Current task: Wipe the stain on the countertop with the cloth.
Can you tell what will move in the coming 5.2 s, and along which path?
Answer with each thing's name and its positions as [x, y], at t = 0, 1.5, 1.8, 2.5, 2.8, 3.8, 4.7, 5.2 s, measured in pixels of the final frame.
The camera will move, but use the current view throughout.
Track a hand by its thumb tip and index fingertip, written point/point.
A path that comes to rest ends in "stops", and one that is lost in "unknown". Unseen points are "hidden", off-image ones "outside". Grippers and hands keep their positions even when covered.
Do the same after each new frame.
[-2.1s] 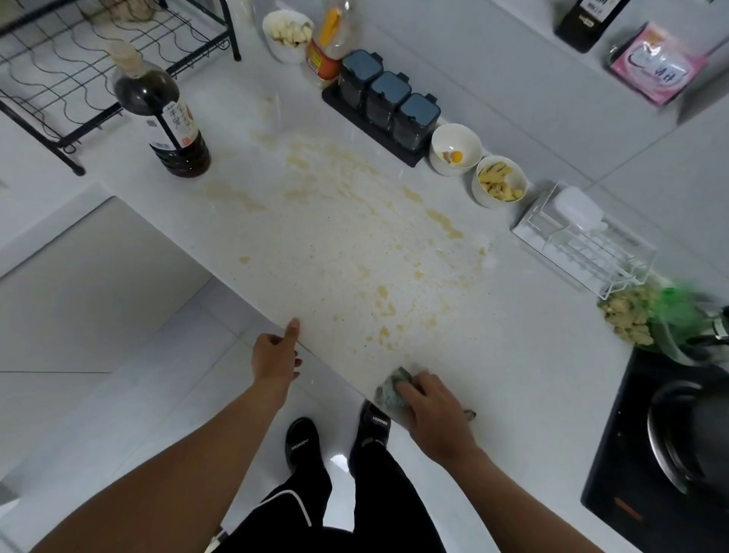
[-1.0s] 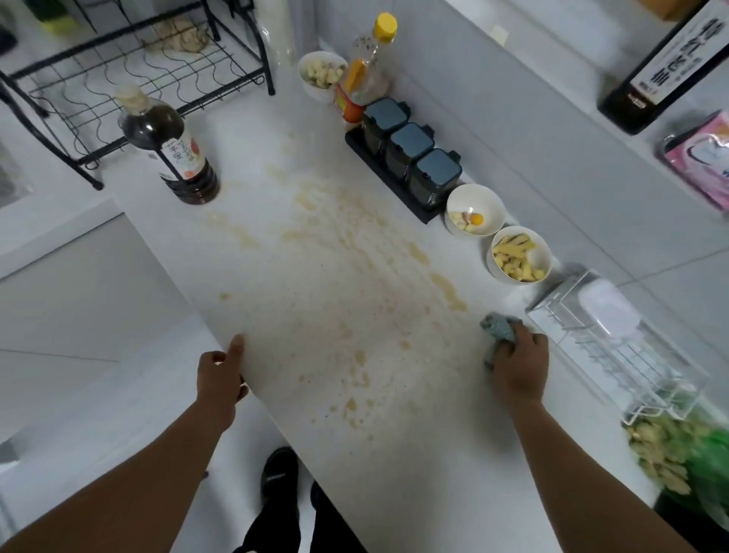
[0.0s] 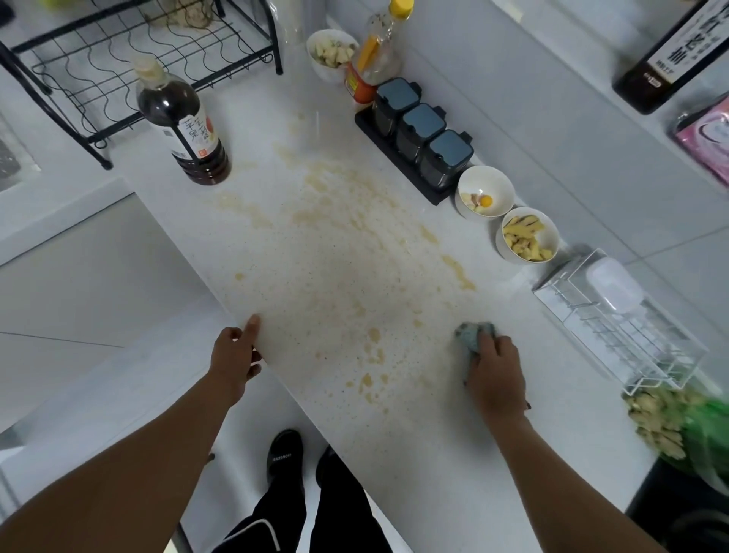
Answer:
gray-green cleaning cloth: [474, 337] [416, 369] [418, 376] [378, 400] [382, 403] [490, 288] [471, 290] [411, 329]
left hand: [256, 315]/[251, 335] [258, 314]/[249, 337] [257, 315]/[247, 339] [257, 314]/[247, 337] [256, 314]/[245, 337] [239, 298]/[252, 326] stops
right hand: [480, 358]/[482, 336] [434, 392]/[430, 369] [432, 399]/[432, 376] [395, 417]/[393, 394] [387, 428]/[392, 405] [495, 303]/[502, 292] [477, 307]/[486, 288] [430, 349]/[423, 323]

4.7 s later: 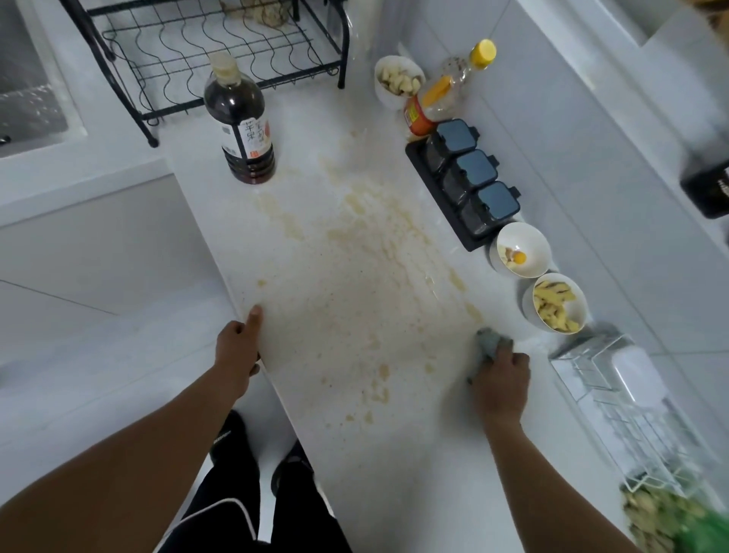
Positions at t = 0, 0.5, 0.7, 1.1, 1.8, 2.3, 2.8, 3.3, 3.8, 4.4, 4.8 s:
gray-green cleaning cloth: [489, 344] [421, 372] [464, 357] [442, 366] [379, 387] [370, 402] [357, 414] [373, 393] [504, 330] [450, 321] [461, 322]
right hand: [492, 364]/[504, 346] [436, 397]/[435, 369] [472, 378]/[481, 356] [445, 390]/[453, 369] [396, 408]/[396, 383] [375, 435]/[381, 406] [352, 447]/[366, 417] [365, 422]/[379, 400] [503, 348]/[516, 339] [455, 340]/[465, 317] [469, 335]/[478, 317]

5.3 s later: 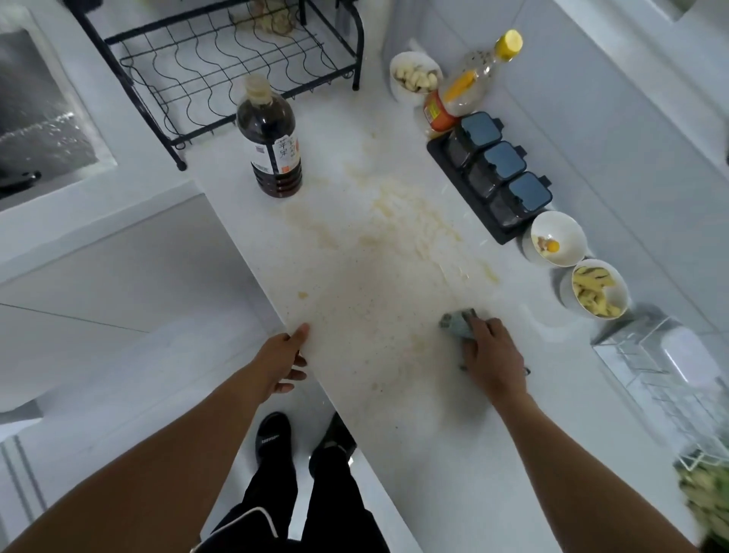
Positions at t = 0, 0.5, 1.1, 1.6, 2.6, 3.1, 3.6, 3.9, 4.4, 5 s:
gray-green cleaning cloth: [459, 325] [448, 333] [412, 350] [392, 367] [397, 377] [511, 315] [504, 282] [503, 278] [465, 298] [452, 305]
left hand: [305, 323]/[306, 348] [304, 323]/[304, 350] [305, 322]/[303, 351] [304, 324]/[302, 352] [305, 323]/[301, 353] [278, 274]/[277, 311] [274, 258]/[269, 291] stops
right hand: [472, 341]/[473, 319] [452, 357]/[456, 333] [424, 371]/[423, 345] [398, 390]/[402, 364] [403, 398]/[412, 375] [520, 324]/[528, 313] [509, 298]/[520, 283] [505, 297]/[517, 282] [475, 311]/[481, 292] [463, 319]/[470, 301]

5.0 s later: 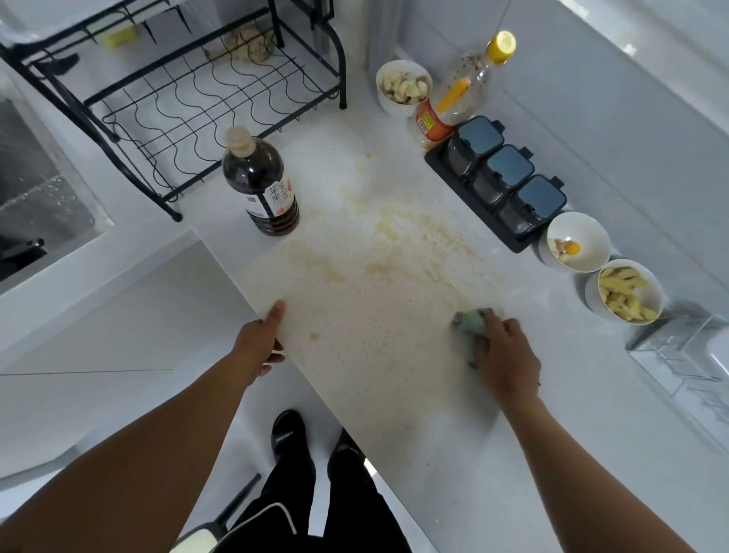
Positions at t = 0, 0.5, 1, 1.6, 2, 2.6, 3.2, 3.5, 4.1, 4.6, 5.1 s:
gray-green cleaning cloth: [472, 325] [428, 352] [393, 378] [352, 407] [387, 394] [495, 264] [480, 278] [457, 291] [427, 307] [431, 311] [397, 327]
left hand: [279, 300]/[282, 332] [280, 299]/[283, 335] [281, 299]/[284, 336] [280, 299]/[281, 339] [282, 299]/[279, 341] [260, 282]/[270, 312] [259, 281]/[271, 308] [258, 280]/[272, 308] [259, 280]/[270, 312] [259, 280]/[271, 315] [260, 280]/[267, 318]
right hand: [484, 339]/[490, 319] [444, 369]/[442, 344] [406, 398]/[405, 376] [369, 433]/[367, 405] [401, 414]/[402, 382] [494, 291]/[505, 273] [482, 301]/[493, 285] [461, 314]/[467, 299] [440, 324]/[441, 302] [446, 336]/[443, 314] [404, 339]/[415, 323]

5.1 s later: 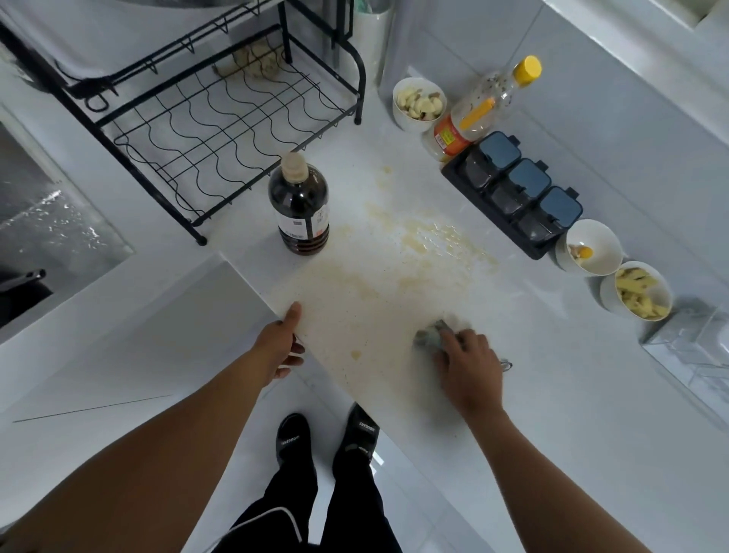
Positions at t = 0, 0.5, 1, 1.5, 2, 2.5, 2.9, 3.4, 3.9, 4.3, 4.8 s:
gray-green cleaning cloth: [433, 339] [393, 361] [370, 350] [406, 357] [510, 249] [478, 261] [454, 277] [451, 276] [413, 302] [412, 309] [385, 323]
right hand: [442, 350]/[450, 334] [404, 375]/[402, 355] [373, 364]/[376, 346] [419, 374]/[418, 350] [511, 258]/[516, 256] [489, 265]/[494, 255] [463, 286]/[466, 271] [466, 282]/[470, 267] [426, 305]/[425, 289] [419, 324]/[423, 306] [394, 331]/[395, 312]

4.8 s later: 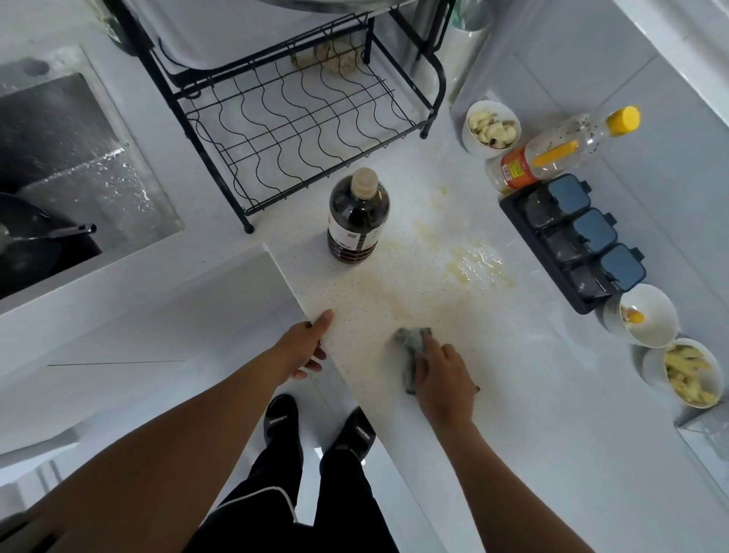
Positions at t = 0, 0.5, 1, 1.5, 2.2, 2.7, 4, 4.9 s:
gray-green cleaning cloth: [412, 348] [496, 320] [501, 280] [470, 294] [475, 300] [435, 317] [349, 356] [472, 268]
left hand: [329, 306]/[326, 339] [314, 288]/[307, 326] [310, 287]/[313, 320] [311, 286]/[316, 316] [310, 286]/[314, 316] [311, 287]/[315, 318] [309, 293]/[305, 329] [305, 267]/[302, 293]
right hand: [421, 359]/[425, 339] [509, 326]/[510, 305] [518, 288]/[517, 274] [485, 304]/[480, 286] [490, 312]/[489, 298] [451, 325]/[451, 308] [362, 370]/[356, 345] [488, 278]/[487, 258]

